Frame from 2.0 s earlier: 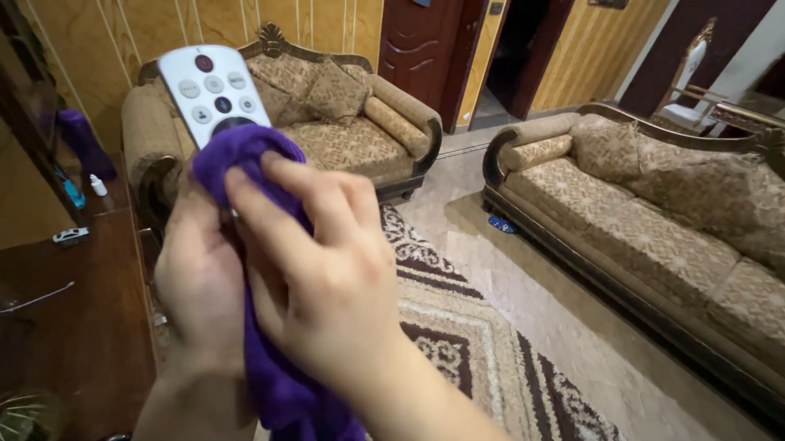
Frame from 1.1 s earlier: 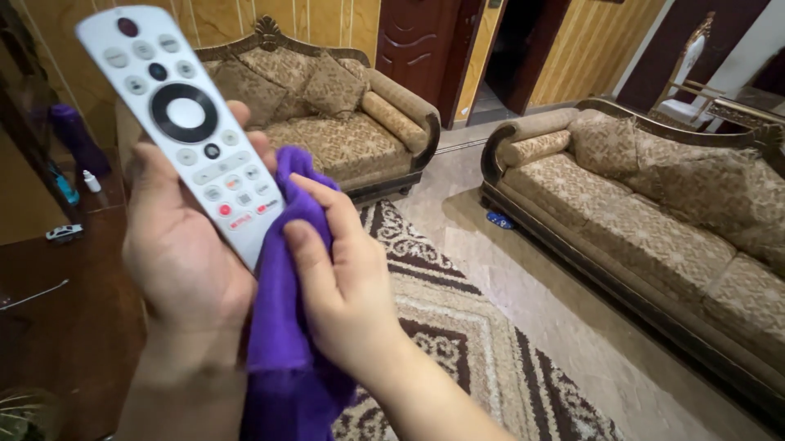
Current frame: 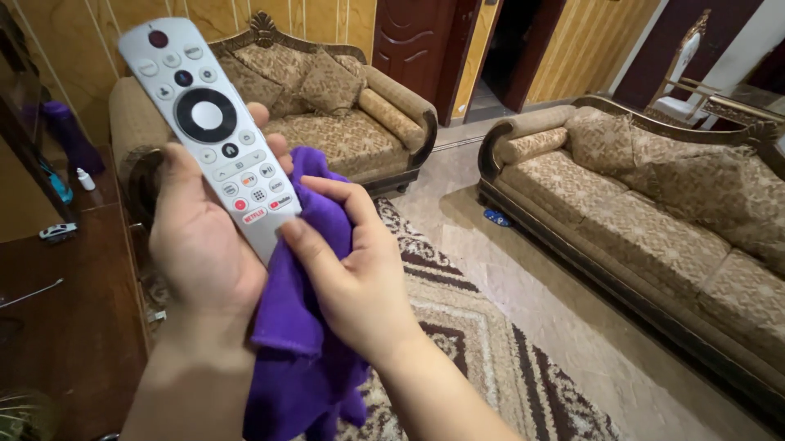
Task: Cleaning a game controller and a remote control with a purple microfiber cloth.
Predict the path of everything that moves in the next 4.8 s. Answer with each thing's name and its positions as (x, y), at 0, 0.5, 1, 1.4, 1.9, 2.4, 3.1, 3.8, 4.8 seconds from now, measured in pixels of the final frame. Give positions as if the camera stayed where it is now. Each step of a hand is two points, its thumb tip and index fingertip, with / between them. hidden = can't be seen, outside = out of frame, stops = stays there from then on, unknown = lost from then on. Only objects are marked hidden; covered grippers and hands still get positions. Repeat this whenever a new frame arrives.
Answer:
white remote control: (223, 145) (226, 165) (286, 196) (258, 207) (259, 191) (261, 187) hidden hidden (172, 170)
purple microfiber cloth: (304, 300) (288, 267) (299, 271) (268, 282) (268, 273) (262, 274) (269, 285) (275, 288) (211, 268)
left hand: (158, 143)/(227, 108) (215, 143)/(274, 152) (282, 183)/(323, 179) (219, 179)/(280, 131) (219, 218)/(276, 211) (218, 170)/(272, 123) (220, 182)/(276, 146) (225, 189)/(275, 159) (86, 181)/(139, 82)
right hand: (283, 230)/(301, 187) (270, 288)/(271, 229) (275, 219)/(279, 156) (271, 223)/(240, 150) (274, 187)/(261, 101) (256, 194)/(252, 95) (247, 158)/(217, 67) (243, 124)/(236, 48) (205, 264)/(202, 177)

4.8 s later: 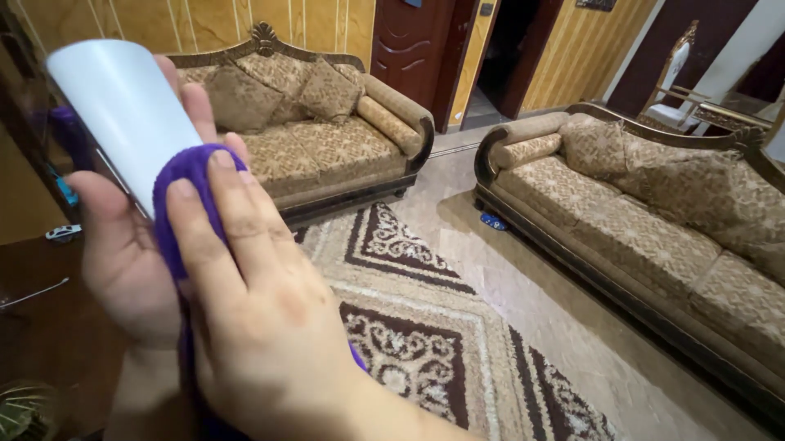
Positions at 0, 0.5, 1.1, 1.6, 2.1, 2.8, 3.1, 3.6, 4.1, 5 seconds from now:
white remote control: (166, 178) (183, 173) (149, 153) (244, 204) (219, 187) (163, 156) (197, 171) (174, 196) (210, 199) (225, 202)
purple microfiber cloth: (202, 276) (200, 287) (211, 309) (276, 293) (250, 314) (229, 304) (267, 327) (236, 296) (288, 335) (232, 336)
left hand: (77, 190)/(134, 90) (111, 179)/(205, 119) (75, 157)/(118, 90) (211, 177)/(253, 151) (165, 163)/(227, 114) (80, 147)/(134, 92) (150, 167)/(214, 126) (99, 164)/(173, 139) (131, 165)/(232, 140) (172, 184)/(254, 158)
right hand: (197, 272)/(193, 185) (143, 167)/(171, 58) (208, 253)/(176, 187) (260, 182)/(240, 116) (244, 224)/(217, 160) (193, 259)/(213, 157) (261, 211)/(262, 172) (220, 310)/(219, 262) (293, 266)/(293, 227) (224, 306)/(213, 239)

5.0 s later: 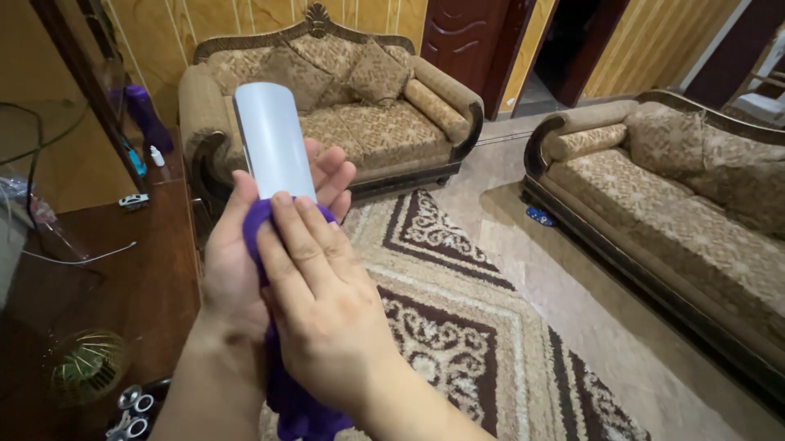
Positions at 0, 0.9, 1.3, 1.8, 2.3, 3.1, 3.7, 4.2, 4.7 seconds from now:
white remote control: (282, 186) (291, 192) (264, 197) (247, 191) (253, 187) (264, 179) (266, 178) (278, 176) (266, 169)
purple microfiber cloth: (285, 318) (296, 351) (307, 324) (288, 282) (287, 241) (267, 288) (275, 329) (278, 325) (285, 323)
left hand: (235, 167)/(311, 145) (210, 179)/(318, 145) (254, 195)/(293, 160) (224, 175)/(270, 145) (279, 198)/(317, 176) (182, 185)/(270, 137) (210, 180)/(266, 119) (215, 166)/(278, 116) (233, 193)/(299, 149)
right hand: (278, 288)/(271, 223) (253, 233)/(246, 171) (277, 211)/(276, 179) (289, 263)/(286, 201) (300, 205)/(284, 150) (235, 236)/(212, 175) (239, 254)/(232, 165) (237, 204)/(224, 105) (260, 189)/(256, 89)

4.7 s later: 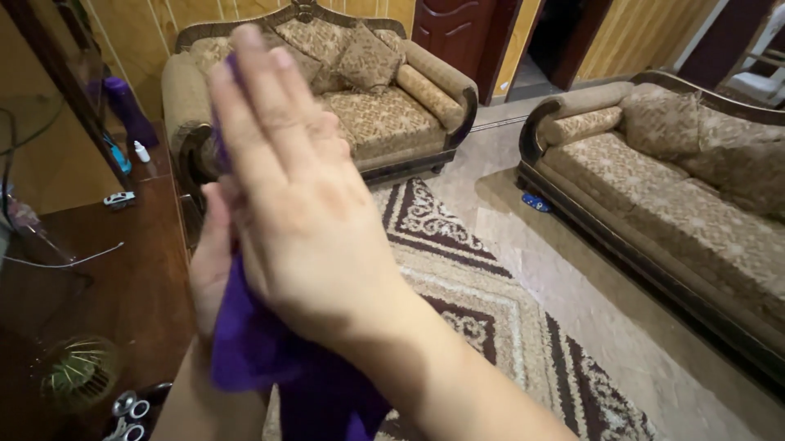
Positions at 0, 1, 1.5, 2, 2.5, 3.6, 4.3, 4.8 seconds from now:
white remote control: (246, 153) (215, 136) (215, 141) hidden hidden (201, 152) (212, 160) (197, 171)
purple microfiber cloth: (270, 318) (237, 330) (237, 337) (275, 300) (245, 339) (282, 319) (275, 327) (298, 299)
left hand: (209, 180)/(282, 132) (133, 144)/(209, 71) (137, 159)/(220, 81) (215, 190)/(276, 151) (168, 161)/(233, 81) (180, 140)/(161, 89) (140, 152)/(209, 84) (101, 157)/(197, 100)
right hand: (239, 175)/(230, 63) (207, 208)/(179, 106) (212, 224)/(189, 122) (243, 164)/(206, 45) (185, 210)/(145, 101) (252, 239)/(262, 158) (279, 234)/(275, 175) (282, 272)/(263, 240)

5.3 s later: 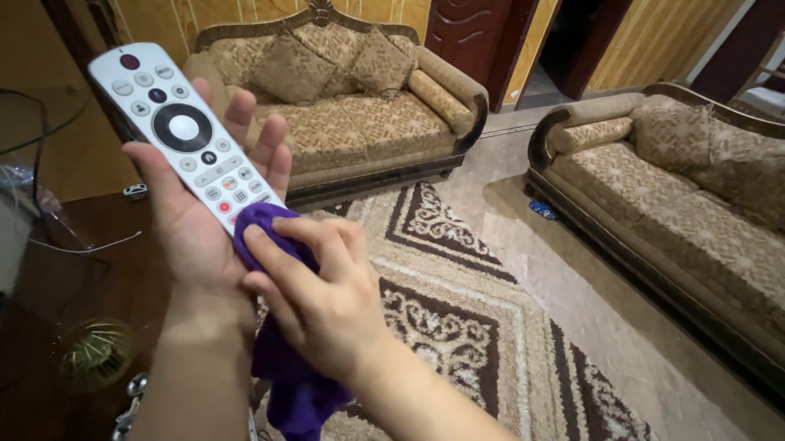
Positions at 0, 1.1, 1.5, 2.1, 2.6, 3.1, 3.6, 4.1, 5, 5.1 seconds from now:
white remote control: (205, 156) (229, 157) (238, 158) (226, 160) (218, 162) (252, 173) (246, 175) (252, 181) (276, 194) (282, 196)
purple microfiber cloth: (285, 318) (292, 338) (302, 332) (302, 339) (290, 334) (304, 326) (293, 337) (294, 324) (313, 340) (315, 341)
left hand: (106, 140)/(198, 84) (134, 134)/(231, 93) (155, 150)/(240, 101) (135, 142)/(224, 97) (122, 144)/(216, 95) (172, 159)/(251, 108) (159, 158)/(248, 115) (169, 161)/(258, 115) (203, 178)/(286, 136) (207, 174)/(289, 137)
right hand: (257, 275)/(254, 232) (275, 269)/(259, 238) (288, 264)/(273, 233) (289, 276)/(277, 242) (290, 292)/(271, 261) (286, 259)/(274, 229) (275, 251)/(266, 226) (282, 241)/(274, 218) (289, 248)/(286, 229) (290, 235)/(286, 220)

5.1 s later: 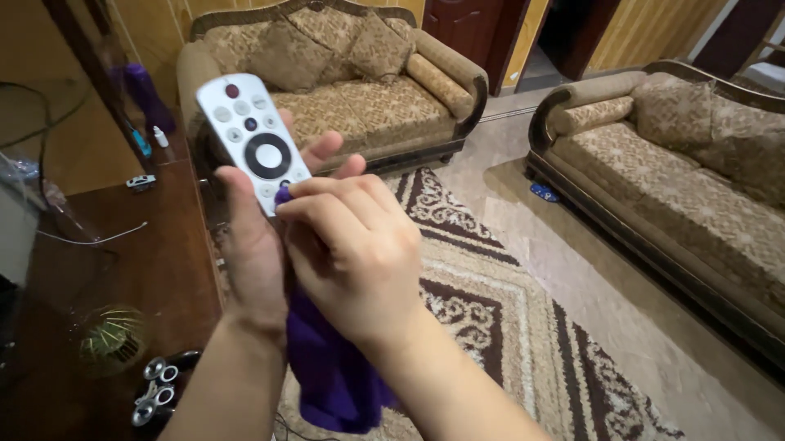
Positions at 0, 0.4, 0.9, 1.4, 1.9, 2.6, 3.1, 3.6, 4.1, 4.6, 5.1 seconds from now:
white remote control: (280, 181) (258, 171) (271, 179) (276, 196) (293, 204) (282, 191) (268, 185) (271, 185) (276, 189) (294, 201) (280, 227)
purple microfiber cloth: (321, 328) (303, 324) (310, 317) (329, 331) (324, 313) (316, 309) (317, 297) (317, 301) (316, 301) (328, 296) (312, 309)
left hand: (201, 158)/(285, 119) (170, 152)/(258, 104) (203, 171)/(282, 116) (210, 181)/(283, 130) (237, 194)/(301, 143) (223, 185)/(291, 133) (213, 180)/(277, 128) (220, 179)/(282, 131) (225, 176)/(296, 138) (255, 193)/(318, 161) (239, 211)/(291, 177)
right hand: (291, 221)/(286, 205) (279, 238)/(276, 218) (287, 226)/(277, 190) (312, 248)/(300, 217) (315, 241)/(299, 215) (289, 237)/(273, 206) (313, 214)/(288, 180) (306, 218)/(284, 196) (301, 207)/(275, 176) (324, 201)/(307, 174) (291, 271)/(278, 226)

